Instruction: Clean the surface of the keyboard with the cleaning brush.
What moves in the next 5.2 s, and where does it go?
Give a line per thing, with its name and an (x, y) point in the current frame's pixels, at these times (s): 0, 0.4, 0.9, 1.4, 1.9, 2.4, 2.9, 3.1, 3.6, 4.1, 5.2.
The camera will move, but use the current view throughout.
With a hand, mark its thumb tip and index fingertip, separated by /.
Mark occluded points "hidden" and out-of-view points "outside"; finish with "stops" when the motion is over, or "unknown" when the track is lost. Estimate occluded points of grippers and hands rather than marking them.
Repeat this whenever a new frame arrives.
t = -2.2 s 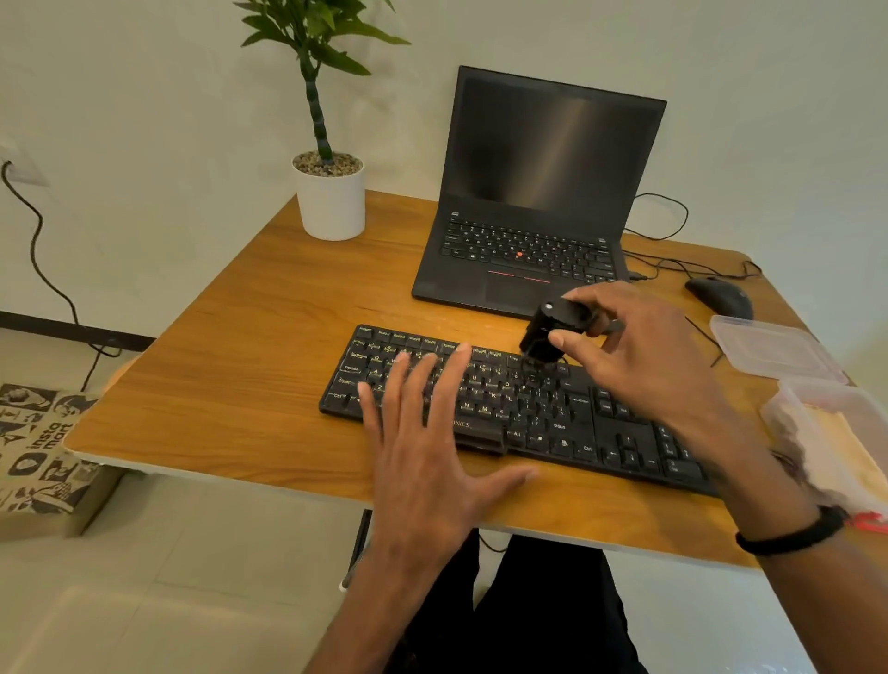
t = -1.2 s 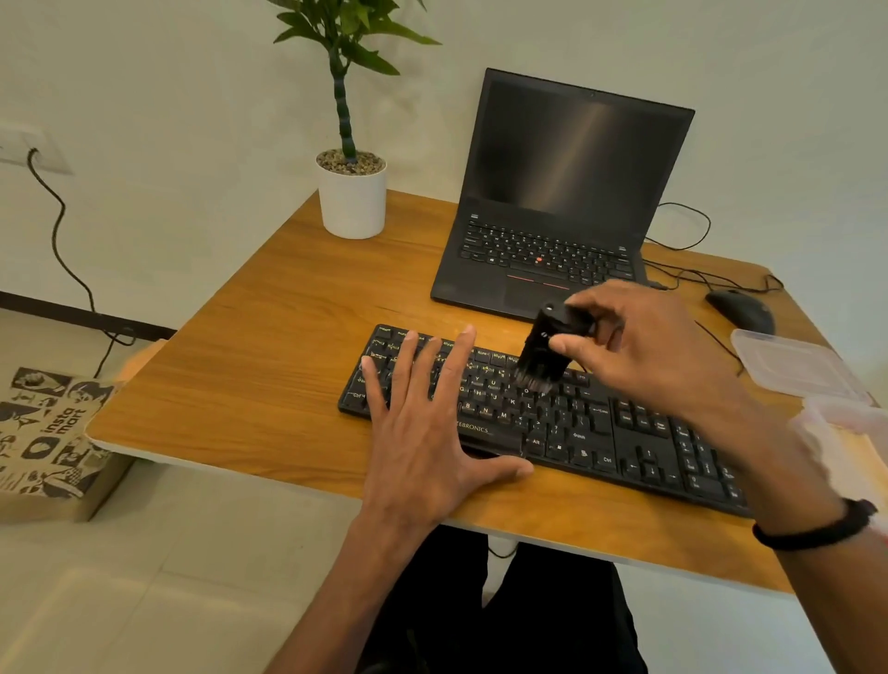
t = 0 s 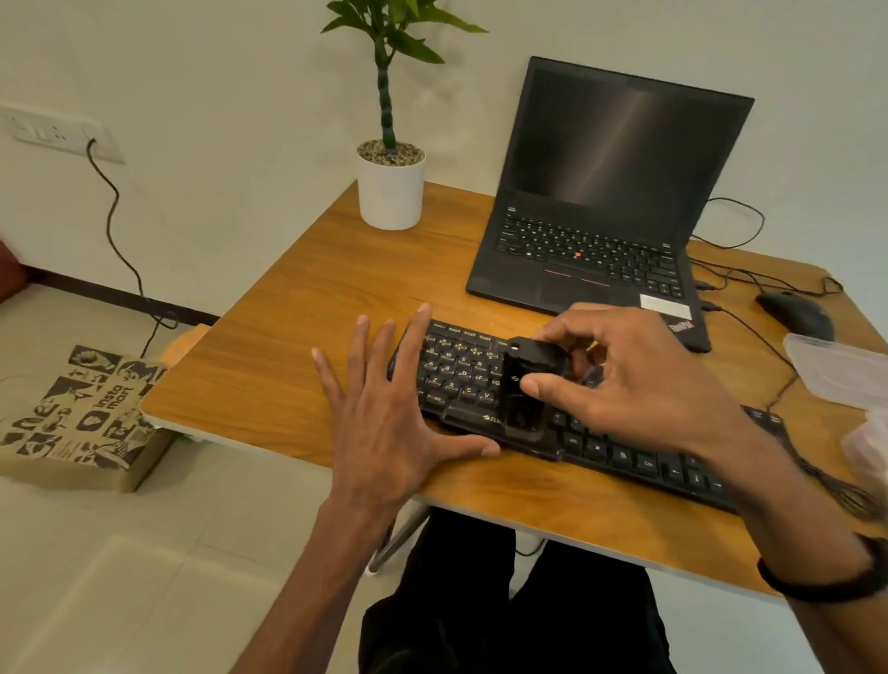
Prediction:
black cleaning brush: (529, 386) (492, 372) (472, 373) (454, 356) (423, 351) (417, 345) (425, 332) (464, 345) (494, 354) (519, 364) (524, 344)
left hand: (507, 445)/(418, 302) (507, 446)/(409, 303) (499, 439)/(392, 302) (476, 428)/(361, 296) (466, 424)/(347, 294) (466, 420)/(342, 294) (467, 420)/(342, 295) (469, 420)/(340, 294) (468, 423)/(347, 295) (531, 440)/(424, 299) (525, 433)/(403, 298)
right hand: (525, 379)/(527, 343) (487, 367)/(490, 334) (458, 359)/(464, 329) (440, 338)/(452, 321) (418, 342)/(423, 318) (414, 336)/(421, 317) (419, 324)/(429, 302) (451, 324)/(461, 313) (486, 337)/(498, 327) (499, 348)/(520, 338) (513, 334)/(523, 318)

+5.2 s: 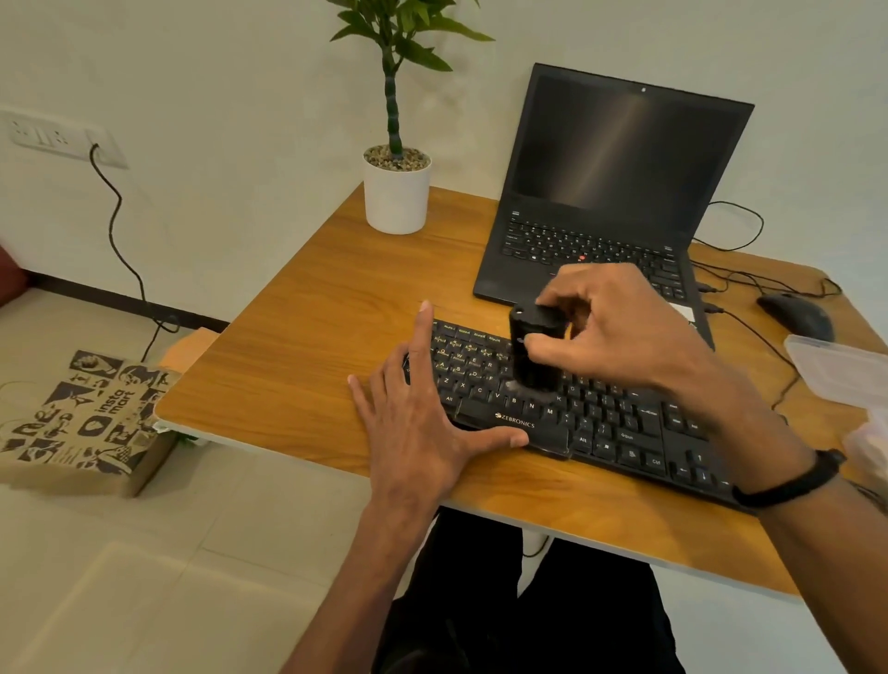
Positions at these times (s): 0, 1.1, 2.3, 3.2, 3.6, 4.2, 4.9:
black cleaning brush: (536, 347) (467, 330) (424, 317) (453, 332) (474, 320) (490, 332) (514, 320)
left hand: (537, 435)/(415, 303) (523, 417)/(389, 294) (518, 404)/(369, 293) (521, 418)/(396, 294) (522, 418)/(393, 295) (525, 427)/(397, 297) (531, 432)/(403, 301)
right hand: (525, 337)/(533, 322) (456, 316)/(469, 310) (425, 304)/(431, 300) (458, 317)/(462, 309) (475, 306)/(480, 295) (493, 310)/(499, 305) (520, 307)/(526, 296)

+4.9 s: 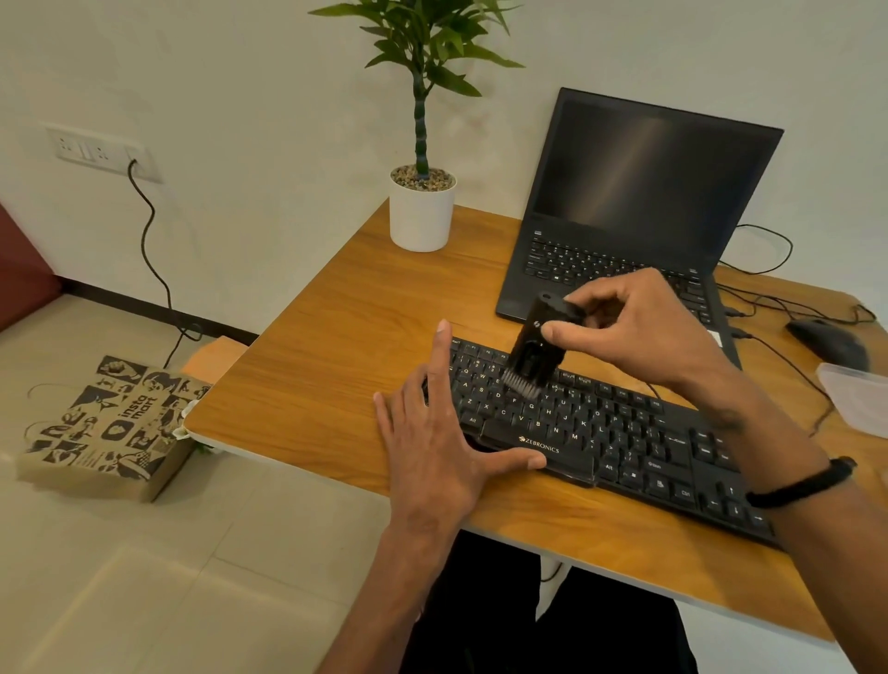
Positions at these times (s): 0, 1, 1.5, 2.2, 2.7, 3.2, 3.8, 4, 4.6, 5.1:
black cleaning brush: (541, 343) (556, 333) (582, 348) (625, 341) (563, 333) (479, 303) (591, 353) (628, 365) (627, 344) (513, 311)
right hand: (548, 331)/(553, 320) (547, 354)/(552, 299) (573, 370)/(577, 318) (604, 360)/(627, 308) (543, 352)/(571, 305) (461, 317)/(483, 289) (581, 372)/(577, 321) (624, 383)/(615, 329) (618, 366)/(611, 309) (504, 331)/(507, 279)

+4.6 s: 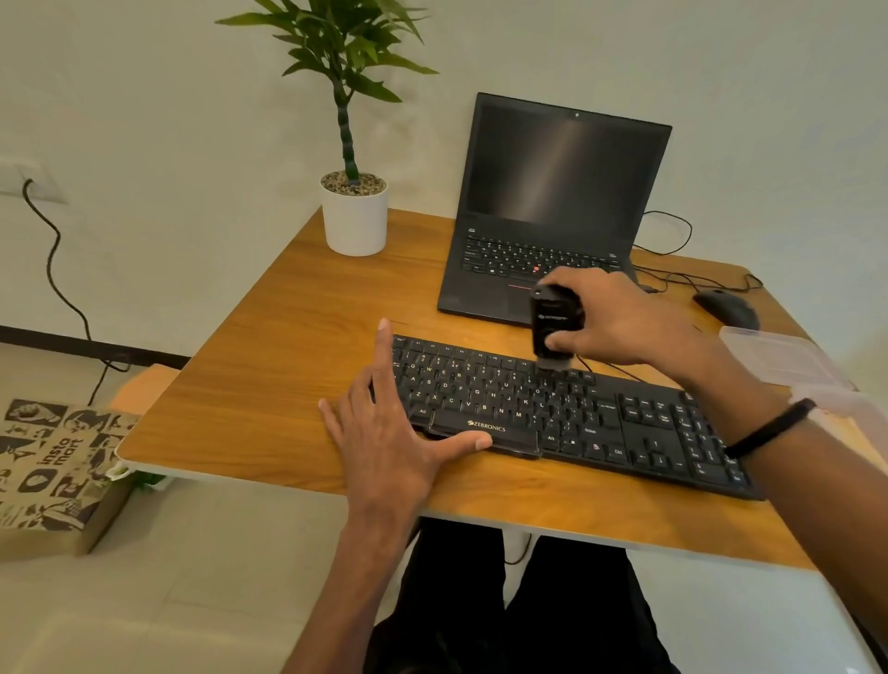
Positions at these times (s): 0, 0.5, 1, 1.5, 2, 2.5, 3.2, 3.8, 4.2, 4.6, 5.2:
black cleaning brush: (555, 324) (450, 304) (581, 336) (622, 359) (496, 373) (537, 346) (496, 333) (466, 311) (412, 340) (410, 380) (663, 424)
right hand: (549, 345)/(538, 294) (443, 323)/(441, 274) (577, 352)/(560, 299) (625, 377)/(599, 334) (483, 389)/(493, 344) (519, 366)/(541, 315) (483, 352)/(495, 314) (452, 328)/(462, 291) (395, 352)/(410, 329) (399, 392)/(400, 355) (665, 449)/(636, 412)

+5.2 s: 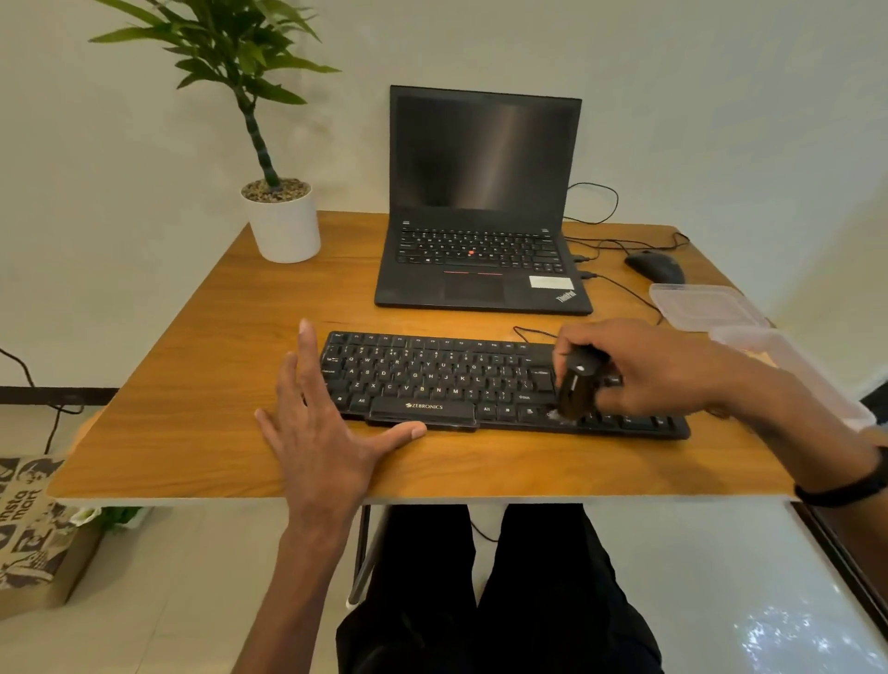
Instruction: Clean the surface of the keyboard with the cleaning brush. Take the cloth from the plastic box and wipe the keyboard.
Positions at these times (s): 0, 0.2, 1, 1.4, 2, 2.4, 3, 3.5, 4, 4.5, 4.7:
black cleaning brush: (580, 382) (620, 395) (506, 373) (474, 392) (383, 399) (419, 361) (452, 382) (283, 401) (249, 378) (245, 386) (229, 382)
left hand: (431, 424)/(300, 323) (432, 425)/(306, 322) (430, 427)/(305, 325) (429, 431)/(305, 324) (274, 395)/(227, 342) (279, 383)/(249, 341) (440, 393)/(429, 387) (225, 385)/(232, 383) (216, 374)/(218, 366) (235, 379)/(213, 357) (342, 357)/(336, 333)
right hand: (587, 405)/(553, 375) (630, 421)/(599, 391) (491, 400)/(485, 349) (456, 420)/(446, 371) (363, 425)/(357, 378) (402, 369)/(427, 349) (462, 375)/(463, 365) (260, 472)/(279, 384) (217, 402)/(230, 386) (237, 433)/(252, 377) (345, 398)/(343, 363)

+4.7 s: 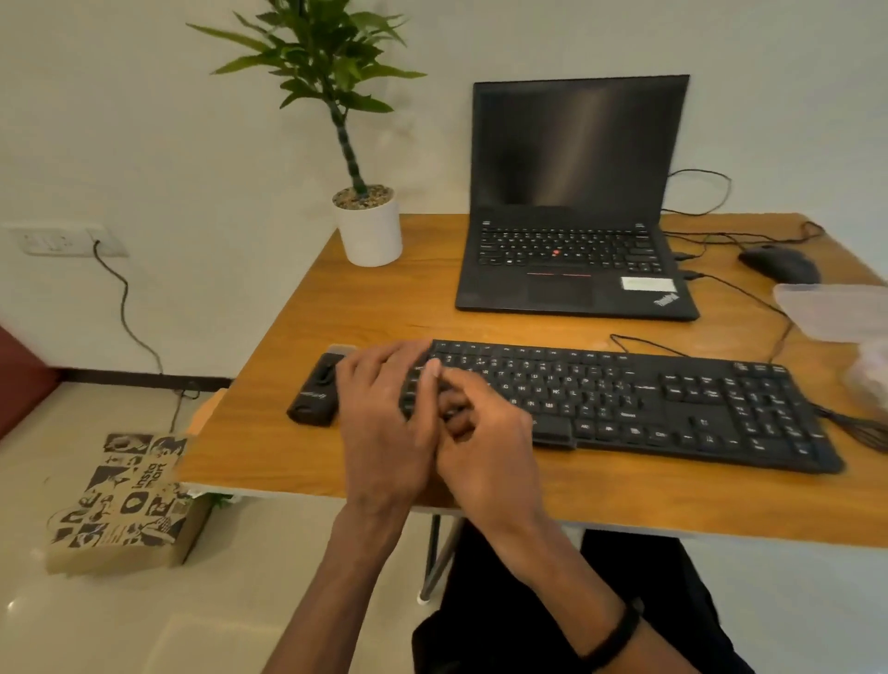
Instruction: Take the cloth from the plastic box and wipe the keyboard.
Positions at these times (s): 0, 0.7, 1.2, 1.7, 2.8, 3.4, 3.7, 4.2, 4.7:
beige cloth: outside outside outside outside (657, 432) (663, 408) (682, 442) (608, 445) (614, 450)
left hand: (426, 366)/(421, 341) outside outside (841, 340)/(825, 321) (591, 371)/(574, 374) (505, 380)/(510, 385) (553, 423)/(515, 386) (547, 426)/(521, 392) (519, 426)/(528, 421)
right hand: (429, 407)/(428, 372) outside outside outside (721, 424)/(724, 350) (787, 376)/(807, 305) (811, 400)/(786, 333) (614, 467)/(567, 405) (560, 520)/(574, 427)

